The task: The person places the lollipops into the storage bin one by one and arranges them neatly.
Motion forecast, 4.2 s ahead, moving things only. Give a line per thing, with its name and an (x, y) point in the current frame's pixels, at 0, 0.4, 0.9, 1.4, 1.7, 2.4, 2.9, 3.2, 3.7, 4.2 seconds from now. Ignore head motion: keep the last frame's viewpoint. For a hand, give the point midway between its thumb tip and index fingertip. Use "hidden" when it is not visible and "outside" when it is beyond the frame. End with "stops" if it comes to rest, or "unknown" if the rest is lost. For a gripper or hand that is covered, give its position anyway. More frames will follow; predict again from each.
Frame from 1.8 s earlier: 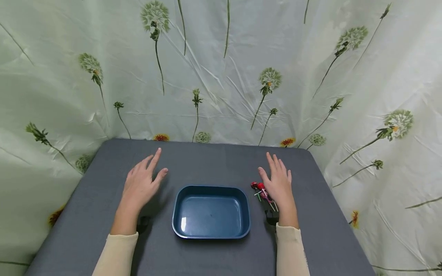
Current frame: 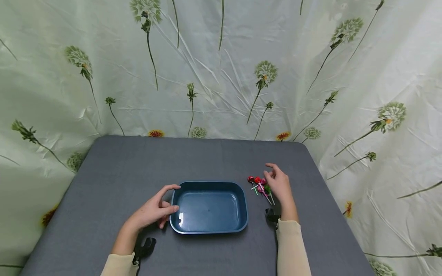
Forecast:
red lollipop with white stick: (258, 180) (258, 180) (258, 180) (257, 180) (258, 179) (257, 172) (248, 171) (239, 172) (220, 178) (205, 187)
right hand: (264, 169) (259, 174) (257, 180) (255, 181) (257, 179) (254, 171) (246, 169) (237, 170) (217, 176) (201, 186)

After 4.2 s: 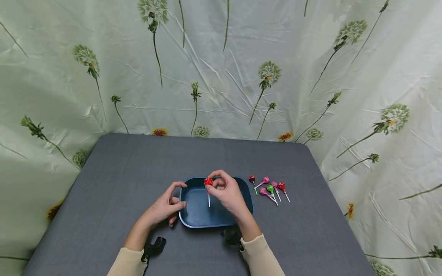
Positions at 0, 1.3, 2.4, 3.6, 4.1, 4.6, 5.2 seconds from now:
red lollipop with white stick: (209, 185) (190, 200) (190, 204) stops
right hand: (204, 184) (186, 200) (186, 205) (196, 193) (216, 183) (240, 173) (254, 171)

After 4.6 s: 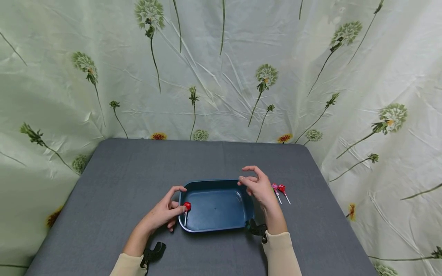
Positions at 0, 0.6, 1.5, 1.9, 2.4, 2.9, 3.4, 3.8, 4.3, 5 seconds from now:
dark red lollipop with green stick: (252, 183) (252, 183) (252, 183) (253, 183) (252, 183) (253, 181) (253, 175) (250, 175) (237, 179) (222, 186)
right hand: (239, 175) (253, 174) (250, 179) (249, 182) (249, 183) (250, 181) (251, 174) (247, 173) (234, 178) (218, 185)

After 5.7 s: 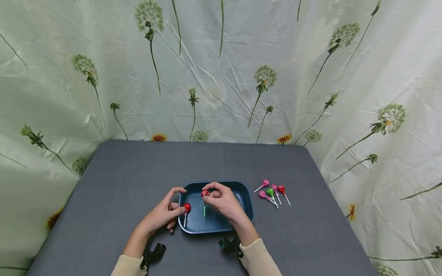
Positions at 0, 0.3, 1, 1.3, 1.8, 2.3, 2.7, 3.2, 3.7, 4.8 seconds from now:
dark red lollipop with green stick: (205, 196) (201, 200) (197, 204) (197, 205) (195, 207) (195, 209) stops
right hand: (200, 196) (196, 199) (192, 204) (192, 205) (190, 208) (190, 210) (189, 211) (189, 212) (190, 206) (228, 185)

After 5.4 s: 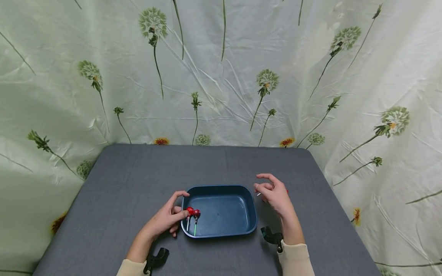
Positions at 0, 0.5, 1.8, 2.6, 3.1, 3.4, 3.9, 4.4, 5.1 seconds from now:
pink lollipop with white stick: (266, 199) (266, 199) (266, 199) (266, 198) (264, 195) (263, 193) (254, 191) (239, 194) (220, 199)
right hand: (254, 182) (265, 182) (265, 197) (264, 198) (263, 194) (261, 190) (252, 190) (237, 191) (216, 197)

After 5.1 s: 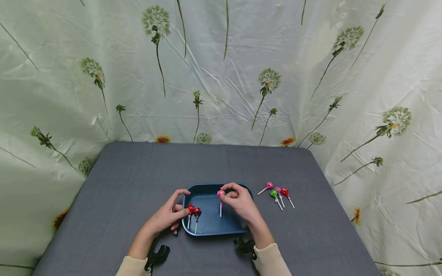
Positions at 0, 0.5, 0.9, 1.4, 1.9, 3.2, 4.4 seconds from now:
pink lollipop with white stick: (221, 197) (211, 199) (206, 201) (204, 205) stops
right hand: (218, 195) (208, 197) (203, 199) (200, 203) (200, 204) (202, 203) (243, 181)

